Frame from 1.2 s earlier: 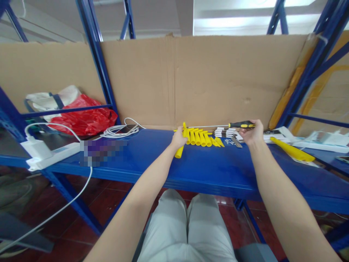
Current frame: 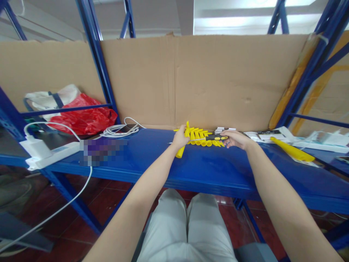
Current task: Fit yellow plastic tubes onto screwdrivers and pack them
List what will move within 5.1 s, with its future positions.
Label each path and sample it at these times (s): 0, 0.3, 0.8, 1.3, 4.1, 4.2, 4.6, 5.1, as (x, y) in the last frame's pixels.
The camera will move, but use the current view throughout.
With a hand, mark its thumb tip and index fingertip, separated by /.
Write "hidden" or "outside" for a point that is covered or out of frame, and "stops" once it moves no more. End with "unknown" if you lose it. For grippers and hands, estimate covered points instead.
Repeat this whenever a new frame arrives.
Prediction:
black and yellow screwdriver: (202, 139) (194, 143) (190, 145) stops
yellow T-shaped plastic tube handle: (183, 140) (186, 141) (192, 145) (194, 144) hidden hidden (203, 134) (197, 138)
left hand: (187, 139)/(189, 126) (190, 140)/(192, 127) (196, 144)/(202, 131) (197, 145)/(205, 132) unknown
right hand: (217, 135)/(219, 135) (209, 150)/(208, 144) (205, 139)/(205, 138) (207, 135)/(207, 136) (242, 134)/(241, 134) (241, 134)/(241, 134) (226, 144)/(226, 144) (229, 143)/(226, 144)

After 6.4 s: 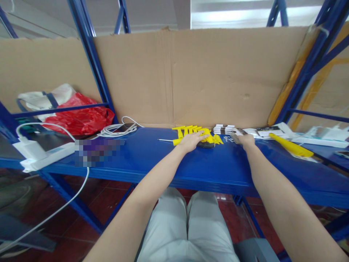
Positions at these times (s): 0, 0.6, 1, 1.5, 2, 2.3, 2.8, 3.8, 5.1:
small yellow plastic plate: hidden hidden hidden (217, 138) (214, 136) (214, 127) (216, 131) (218, 138) (211, 137)

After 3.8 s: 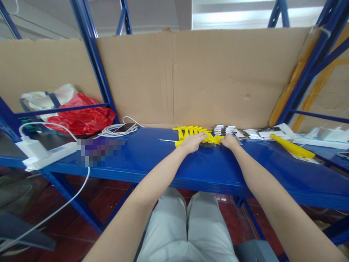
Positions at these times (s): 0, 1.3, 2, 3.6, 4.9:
yellow T-shaped plastic tube handle: (194, 139) (196, 139) (209, 133) (176, 134) (176, 133)
left hand: (196, 141)/(209, 136) (198, 141)/(210, 134) (203, 141)/(211, 135) (179, 135)/(180, 130) (177, 137)/(181, 134)
right hand: (222, 139)/(223, 139) (206, 131)/(204, 130) (223, 122)/(224, 124) (215, 130)/(214, 129) (214, 131)/(212, 131)

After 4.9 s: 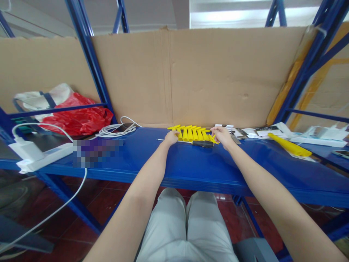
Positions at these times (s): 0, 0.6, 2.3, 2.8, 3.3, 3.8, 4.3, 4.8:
yellow T-shaped plastic tube handle: (289, 146) (289, 146) (289, 146) (286, 144) (269, 126) (247, 102) (204, 122) (200, 120)
black and white label card: hidden hidden (272, 133) (272, 133) (255, 112) (236, 88) (193, 120) (191, 116)
left hand: (176, 137)/(180, 134) (174, 137)/(178, 130) (176, 135)/(181, 130) (178, 135)/(184, 129) (179, 134)/(186, 128) (184, 130)/(184, 121) (192, 128)/(189, 121) (195, 124)/(196, 119)
right hand: (212, 131)/(210, 130) (212, 131)/(210, 131) (274, 137)/(276, 139) (281, 144)/(289, 141) unknown

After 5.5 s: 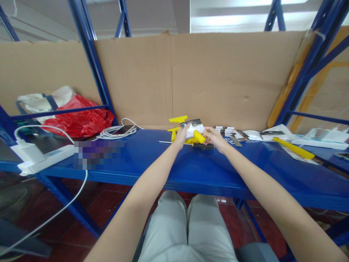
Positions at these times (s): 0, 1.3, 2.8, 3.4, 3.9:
yellow T-shaped plastic tube handle: (190, 130) (174, 132) (181, 132) (183, 132) (181, 136)
black and white label card: (194, 127) (245, 131) (250, 135) stops
left hand: (190, 122)/(192, 123) (181, 127)/(180, 128) (186, 132)/(178, 120) (187, 131)/(187, 125) (186, 132)/(187, 131)
right hand: (200, 130)/(200, 129) (249, 129)/(247, 128) (235, 135)/(236, 133) (202, 146)/(203, 145) (204, 147)/(202, 143)

